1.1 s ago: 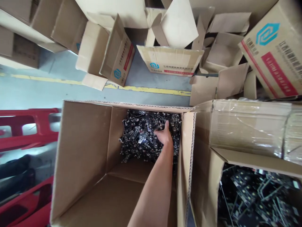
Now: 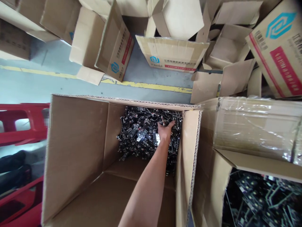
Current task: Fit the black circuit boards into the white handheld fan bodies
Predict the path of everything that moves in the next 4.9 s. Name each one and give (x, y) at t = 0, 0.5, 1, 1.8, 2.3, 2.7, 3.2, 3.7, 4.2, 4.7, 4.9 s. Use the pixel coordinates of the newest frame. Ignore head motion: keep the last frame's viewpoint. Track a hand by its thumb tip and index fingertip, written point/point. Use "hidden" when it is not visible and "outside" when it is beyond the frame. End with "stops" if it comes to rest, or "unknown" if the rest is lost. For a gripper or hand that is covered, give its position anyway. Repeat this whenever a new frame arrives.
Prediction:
bunch of black circuit boards: hidden (161, 131) (133, 154) hidden hidden hidden hidden hidden hidden hidden hidden
small clump of black circuit boards: hidden hidden hidden hidden hidden hidden outside outside outside (270, 135) (273, 136)
left hand: (169, 119)/(167, 118) (167, 123)/(167, 122) (142, 155)/(139, 147) unknown

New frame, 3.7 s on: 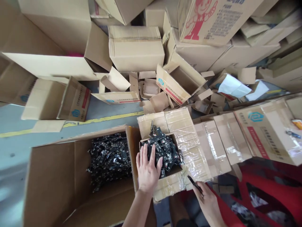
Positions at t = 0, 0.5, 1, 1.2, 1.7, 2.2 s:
left hand: (159, 157)/(154, 144) (147, 138)/(141, 131) (158, 129)/(152, 123) (159, 128)/(156, 124) (155, 146)/(155, 135) (152, 173)/(147, 160)
right hand: (191, 182)/(190, 182) (181, 152)/(182, 154) (179, 148)/(178, 145) (180, 143)/(178, 141) (180, 149)/(178, 146) (177, 151)/(173, 145)

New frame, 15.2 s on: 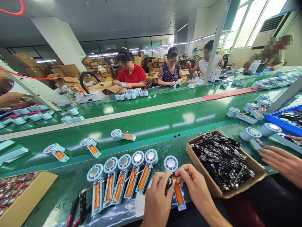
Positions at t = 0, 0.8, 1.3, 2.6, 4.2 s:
black circuit board: (168, 184) (172, 176) (162, 182) (157, 184) (162, 189)
white handheld fan body with orange battery: (176, 180) (179, 178) (184, 179) (172, 181) (176, 183)
left hand: (171, 182)/(172, 173) (168, 177)/(172, 169) (172, 180)/(170, 176) (169, 179)/(168, 188) (168, 185)/(170, 181)
right hand: (181, 169)/(177, 175) (186, 166)/(182, 173) (191, 164)/(186, 171) (173, 181)/(170, 185) (174, 185)/(170, 179)

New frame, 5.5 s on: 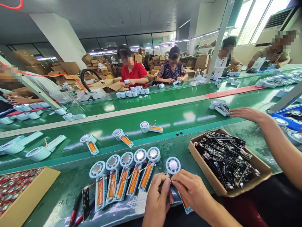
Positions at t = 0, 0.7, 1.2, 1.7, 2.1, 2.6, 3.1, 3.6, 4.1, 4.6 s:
black circuit board: (165, 185) (167, 184) (168, 185) (168, 184) (168, 187) (168, 187) (169, 185) (167, 185) (167, 182) (169, 180)
left hand: (170, 179)/(172, 184) (171, 182)/(170, 176) (172, 181)/(173, 176) (171, 182)/(173, 177) (169, 187)/(173, 176) (169, 188)/(171, 174) (169, 189)/(171, 174) (169, 184)/(169, 173) (169, 183)/(169, 171) (168, 186)/(170, 170)
right hand: (175, 181)/(172, 186) (174, 181)/(172, 187) (175, 181)/(172, 185) (176, 182)/(174, 189) (176, 180)/(176, 189) (176, 178)/(176, 186) (177, 178)/(176, 187) (173, 178)/(172, 179) (175, 176)/(173, 180) (177, 178)/(170, 181)

